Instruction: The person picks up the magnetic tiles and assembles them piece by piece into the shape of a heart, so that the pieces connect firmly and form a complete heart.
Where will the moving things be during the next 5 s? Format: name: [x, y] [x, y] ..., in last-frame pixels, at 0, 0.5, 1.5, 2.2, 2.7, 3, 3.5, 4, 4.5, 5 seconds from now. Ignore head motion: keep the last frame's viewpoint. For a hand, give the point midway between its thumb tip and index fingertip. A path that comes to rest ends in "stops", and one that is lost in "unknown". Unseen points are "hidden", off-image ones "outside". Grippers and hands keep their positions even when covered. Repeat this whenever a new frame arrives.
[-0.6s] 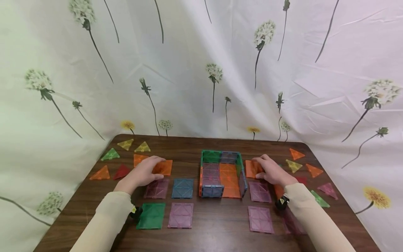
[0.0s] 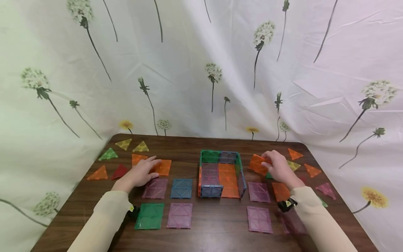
orange square tile: [259, 165] [254, 154] [232, 188] [231, 192] stops
orange square tile: [161, 167] [160, 166] [169, 164] [176, 163] [194, 157] [200, 158] [205, 157] [203, 160] [203, 159] [210, 156]
left hand: [153, 168] [153, 164] [161, 163] [169, 163] [185, 155] [191, 150] [195, 147] [193, 154] [192, 160] [199, 155]
right hand: [253, 161] [250, 153] [224, 183] [226, 189] stops

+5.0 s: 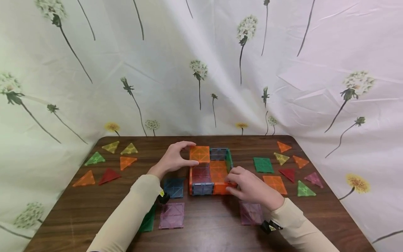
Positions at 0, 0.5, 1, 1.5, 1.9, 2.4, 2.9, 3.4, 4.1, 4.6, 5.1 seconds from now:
multicolored magnetic tile box: [211, 172] [211, 172] [211, 172] [211, 172] [211, 172] [211, 172] [210, 168] [209, 168] [208, 164] stops
orange square tile: [222, 189] [224, 188] [224, 188] [224, 188] [224, 188] [224, 188] [221, 183] [221, 183] [219, 179] stops
green square tile: [263, 165] [263, 165] [263, 165] [262, 161] [233, 151] [219, 154] [217, 151] [217, 151] [216, 147] stops
blue square tile: [202, 189] [202, 189] [202, 189] [202, 189] [202, 189] [202, 189] [200, 184] [200, 184] [198, 179] stops
left hand: [189, 154] [191, 155] [190, 154] [191, 154] [190, 154] [188, 153] [187, 150] [187, 149] [184, 146] [169, 177] [168, 192]
right hand: [218, 187] [225, 172] [254, 168] [254, 163] [226, 154] [211, 158] [208, 154] [208, 152] [207, 147] [232, 169] [240, 191]

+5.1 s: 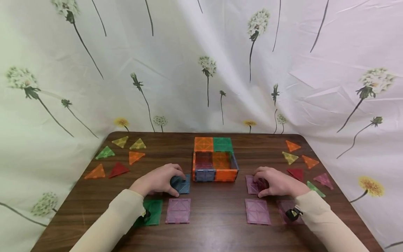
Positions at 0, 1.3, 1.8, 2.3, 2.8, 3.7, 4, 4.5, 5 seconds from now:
multicolored magnetic tile box: [215, 161] [215, 161] [215, 161] [215, 161] [214, 161] [210, 145] [209, 141] stops
orange square tile: [226, 176] [226, 176] [226, 176] [226, 176] [225, 176] [219, 157] [218, 152] stops
orange square tile: [203, 144] [203, 144] [203, 144] [203, 144] [203, 144] [201, 130] [199, 127] stops
green square tile: [223, 144] [223, 144] [223, 144] [223, 144] [223, 144] [217, 131] [216, 127] stops
blue square tile: [180, 184] [201, 160] [204, 160] [204, 160] [204, 160] [200, 143] [200, 139] stops
purple square tile: [256, 185] [231, 159] [225, 160] [225, 160] [225, 160] [219, 143] [218, 139] stops
blue square tile: [205, 176] [205, 176] [205, 176] [205, 176] [205, 176] [201, 157] [201, 152] stops
left hand: [175, 188] [194, 164] [199, 164] [195, 165] [190, 166] [188, 148] [188, 144] [185, 144] [155, 155]
right hand: [247, 189] [222, 163] [216, 163] [221, 163] [224, 166] [217, 149] [216, 144] [217, 143] [250, 159]

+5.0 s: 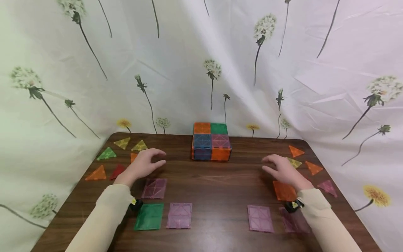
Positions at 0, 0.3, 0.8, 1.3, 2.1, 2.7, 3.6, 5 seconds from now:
orange triangle tile: [133, 157] [133, 157] [133, 157] [140, 159] [147, 159] [158, 162] [190, 170] [213, 172]
red triangle tile: hidden hidden hidden hidden [299, 179] [283, 172] [233, 177] [218, 176]
left hand: [157, 158] [139, 158] [135, 158] [134, 158] [140, 156] [152, 160] [183, 168] [206, 172]
right hand: [253, 164] [270, 177] [273, 188] [282, 179] [287, 180] [273, 169] [227, 175] [213, 176]

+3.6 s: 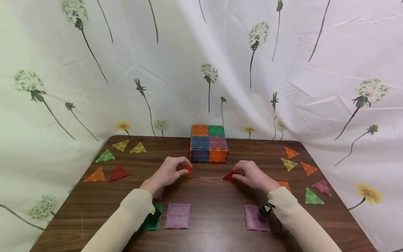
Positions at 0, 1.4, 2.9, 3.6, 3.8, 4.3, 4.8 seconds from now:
orange triangle tile: [188, 170] [210, 173] [206, 173] stops
red triangle tile: [230, 176] [216, 176] stops
red triangle tile: [118, 174] [118, 174] [119, 173] [142, 163] [163, 168] [187, 175] [194, 176]
left hand: [182, 169] [204, 172] [119, 172] [135, 160] [156, 164] [181, 171] [185, 173]
right hand: [224, 175] [211, 177] stops

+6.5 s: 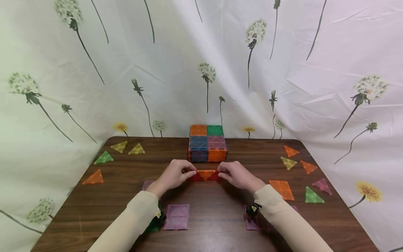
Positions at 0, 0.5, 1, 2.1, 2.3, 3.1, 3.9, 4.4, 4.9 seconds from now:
orange triangle tile: [205, 174] [208, 175] [216, 172] [243, 147] [242, 146] [239, 143] stops
red triangle tile: [214, 177] [217, 180] [225, 176] [244, 155] [242, 155] [239, 151] [239, 155] stops
red triangle tile: [196, 177] [199, 179] [206, 174] [238, 147] [237, 146] stops
orange triangle tile: [94, 178] [94, 178] [94, 178] [94, 178] [94, 178] [94, 178] [95, 178] [96, 177] [117, 172]
left hand: [189, 172] [191, 174] [185, 171] [146, 170] [145, 170] [143, 172] [111, 172] [93, 176] [114, 173]
right hand: [210, 175] [209, 177] [218, 173] [240, 155] [236, 153] [229, 151] [246, 157] [273, 162] [276, 166]

